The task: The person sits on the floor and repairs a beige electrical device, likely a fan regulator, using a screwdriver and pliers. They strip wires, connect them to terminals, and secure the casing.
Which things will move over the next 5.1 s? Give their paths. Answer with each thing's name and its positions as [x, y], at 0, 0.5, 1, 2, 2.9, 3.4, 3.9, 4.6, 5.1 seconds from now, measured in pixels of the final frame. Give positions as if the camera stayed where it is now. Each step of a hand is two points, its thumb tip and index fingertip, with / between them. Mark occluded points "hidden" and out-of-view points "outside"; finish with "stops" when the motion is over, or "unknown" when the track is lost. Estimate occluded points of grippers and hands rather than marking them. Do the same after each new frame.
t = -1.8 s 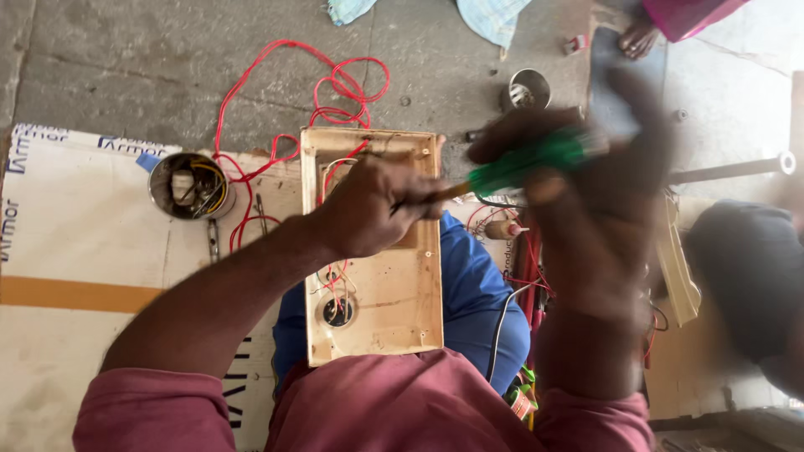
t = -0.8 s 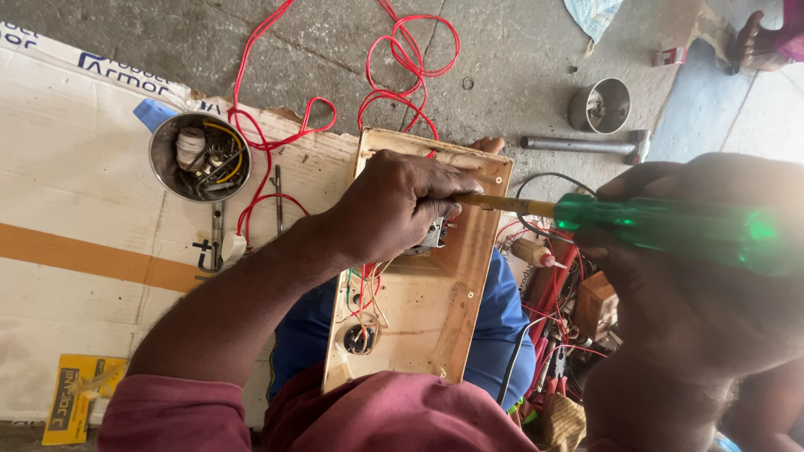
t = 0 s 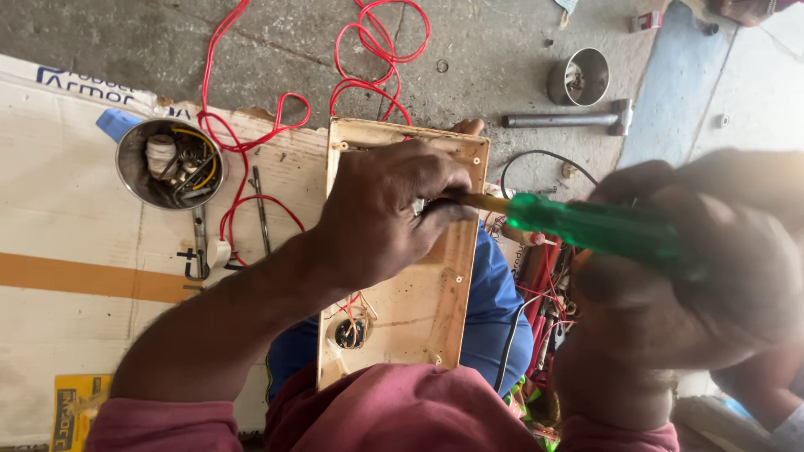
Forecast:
green-handled screwdriver: [518, 211] [502, 211] [508, 210] [574, 239] [564, 194] [622, 317] [535, 220] [572, 211] [557, 209]
beige appliance casing with motor and red cord: [402, 251] [412, 256] [416, 257] [410, 251] [404, 252] [399, 267] [421, 228] [447, 223] [445, 199]
left hand: [467, 215]/[461, 180] [449, 206]/[455, 177] [453, 207]/[461, 181] [405, 190]/[420, 160] [416, 190]/[403, 156] [414, 196]/[414, 177] [411, 179]/[409, 157] [551, 201]/[553, 113] [527, 196]/[520, 161]
right hand: [596, 230]/[674, 172] [453, 229]/[498, 181] [457, 216]/[522, 158] [622, 204]/[728, 158] [589, 167]/[683, 125] outside/[525, 442] [483, 157]/[483, 113] [523, 144]/[511, 123] [514, 117]/[497, 106]

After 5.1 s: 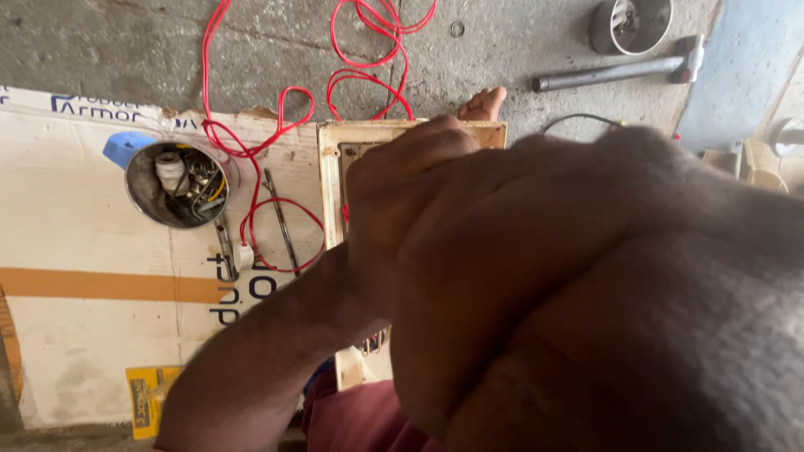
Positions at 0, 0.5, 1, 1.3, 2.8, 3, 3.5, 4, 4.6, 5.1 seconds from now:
green-handled screwdriver: [489, 236] [440, 225] [440, 256] hidden hidden [462, 152] [718, 226] [514, 309] [536, 306] [536, 306]
beige appliance casing with motor and red cord: [396, 251] [417, 305] [432, 327] [427, 272] [430, 268] [425, 257] [391, 225] stops
left hand: [498, 235]/[484, 196] [529, 250]/[507, 183] [508, 217]/[501, 155] [521, 221]/[516, 168] [515, 212]/[520, 170] [450, 174]/[442, 129] [530, 267]/[553, 219] [278, 201]/[266, 176] [170, 272]/[163, 264] [172, 267]/[176, 261]
right hand: [472, 145]/[448, 135] [568, 223]/[532, 246] [439, 399]/[406, 374] [415, 196]/[411, 168] [578, 180]/[542, 129] [507, 223]/[453, 124] outside [519, 307]/[516, 290] [557, 330]/[553, 324] [535, 322]/[541, 319]

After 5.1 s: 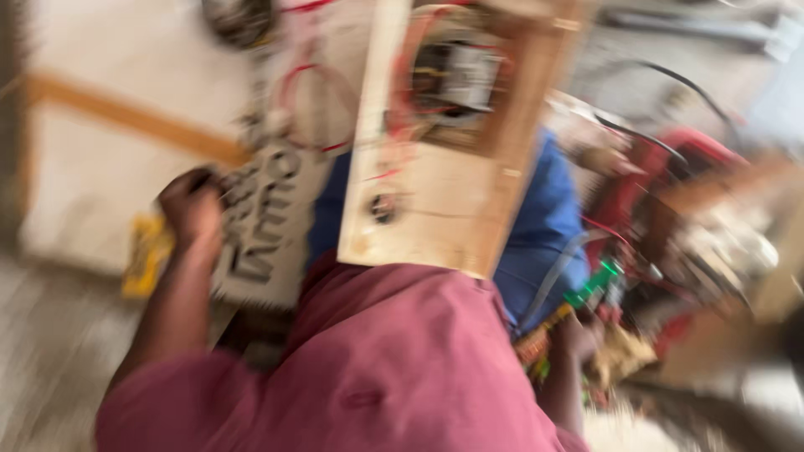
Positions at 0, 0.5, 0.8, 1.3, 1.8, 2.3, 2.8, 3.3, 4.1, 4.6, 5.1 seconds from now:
red-handled pliers: [708, 322] [708, 322] [687, 305] outside outside [798, 283] [502, 211] [490, 202] [478, 174] [481, 148] [539, 136]
beige appliance casing with motor and red cord: [452, 132] [452, 132] [452, 132] [452, 132] [452, 132] [456, 153] [446, 160] [449, 166] [455, 153] [457, 129] [454, 143]
left hand: [212, 175]/[217, 169] [271, 145]/[265, 145] [282, 133]/[272, 141] [292, 85]/[284, 74] [433, 118]/[430, 80] [444, 127]/[452, 76] [440, 127]/[448, 83] [424, 124]/[447, 85] [438, 135]/[446, 70] [435, 128]/[449, 62] [432, 132]/[446, 70]
right hand: [570, 301]/[576, 299] [607, 292]/[623, 300] [593, 303]/[611, 302] [741, 378]/[732, 371] [716, 318]/[728, 302] [559, 272]/[564, 252] [448, 275]/[450, 238] [446, 270]/[442, 231] [455, 253]/[455, 239] [478, 252]/[477, 236] [584, 201]/[563, 197]

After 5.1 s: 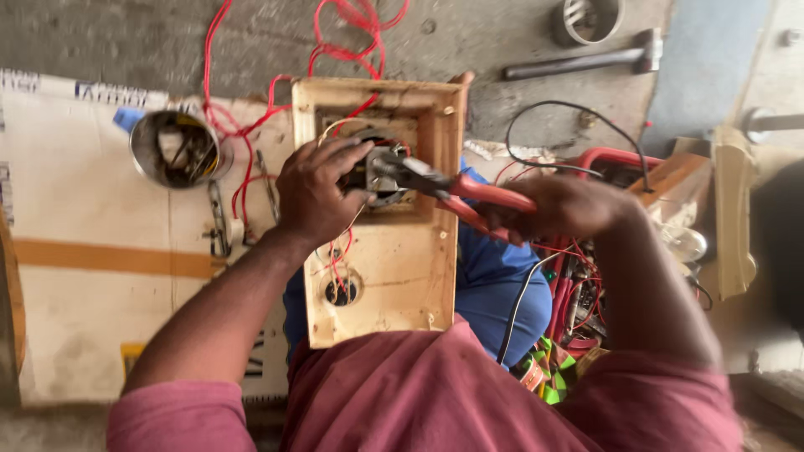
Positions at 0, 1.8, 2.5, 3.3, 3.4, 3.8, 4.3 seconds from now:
green-handled screwdriver: [577, 303] [577, 303] [577, 303] [590, 296] [603, 300] outside [596, 279]
red-handled pliers: [452, 191] [513, 209] stops
left hand: [368, 198]/[366, 146] [355, 186]/[343, 141] [352, 173]/[338, 132] [372, 171]/[358, 128] [371, 171]/[358, 128] [369, 206]/[363, 134] [436, 186]/[456, 149]
right hand: [514, 233]/[497, 232] [550, 336]/[545, 324] [540, 328]/[550, 321] [527, 286]/[523, 282] [534, 284]/[531, 281] outside [482, 176]/[492, 157]

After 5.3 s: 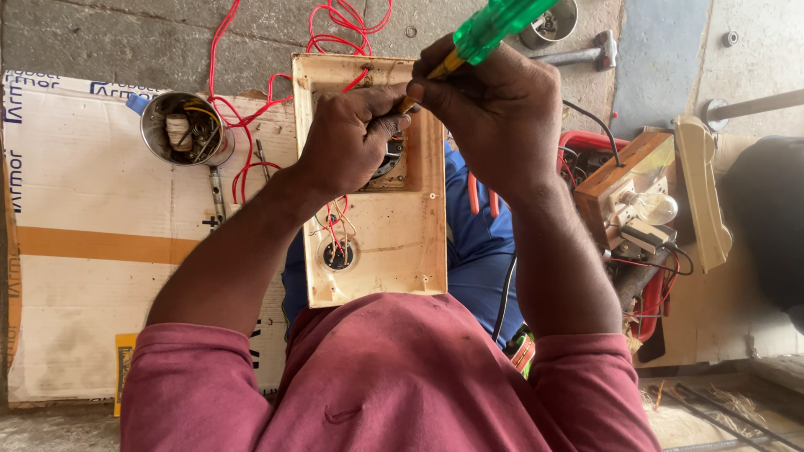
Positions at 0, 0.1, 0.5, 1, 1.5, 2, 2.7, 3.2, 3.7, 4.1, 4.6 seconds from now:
green-handled screwdriver: [462, 54] [458, 49] [435, 44] [420, 56] [432, 46] [580, 67] [479, 279] hidden hidden hidden hidden
small black component: hidden hidden hidden hidden hidden hidden hidden [425, 264] [463, 252] [489, 244] [498, 249]
left hand: [405, 119]/[411, 95] [403, 115]/[411, 97] [407, 117]/[400, 89] [394, 114]/[404, 88] [380, 147]/[380, 118] [352, 125]/[355, 115] [280, 166]/[261, 164] [404, 273]/[397, 264] [172, 256]/[172, 255] [208, 288]/[198, 286] [223, 273]/[216, 283]
right hand: [409, 85]/[424, 62] [403, 95]/[426, 59] [409, 81]/[410, 46] [403, 96]/[405, 43] [403, 93]/[409, 47] [529, 94]/[535, 67] [494, 301]/[496, 296] [467, 251]/[445, 248] [485, 246]/[479, 242] [502, 241]/[497, 236] [511, 248]/[508, 240]

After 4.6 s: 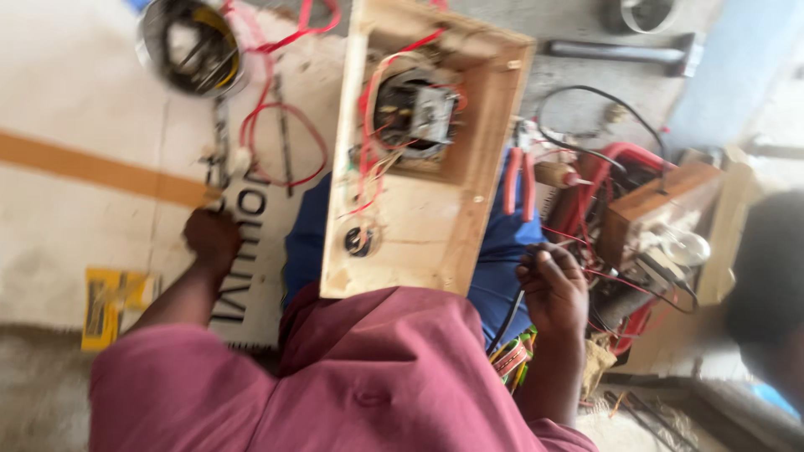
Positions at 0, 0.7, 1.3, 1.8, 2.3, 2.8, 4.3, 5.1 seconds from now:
green-handled screwdriver: hidden hidden hidden hidden [575, 296] [575, 296] outside [736, 71]
small black component: [533, 252] [535, 254] [538, 254] [547, 238] [540, 245] hidden hidden hidden
left hand: [229, 206]/[221, 216] [429, 126]/[435, 97] [435, 128]/[445, 96] [457, 140]/[457, 111] [536, 245]/[548, 228] [443, 102]/[439, 92] [439, 115]/[451, 90] [442, 118]/[452, 98]
right hand: [547, 255]/[545, 246] [548, 257]/[547, 249] [549, 259]/[548, 250] [559, 254]/[560, 226] [549, 247]/[541, 200] [596, 308]/[592, 303] outside [657, 84]/[689, 73]

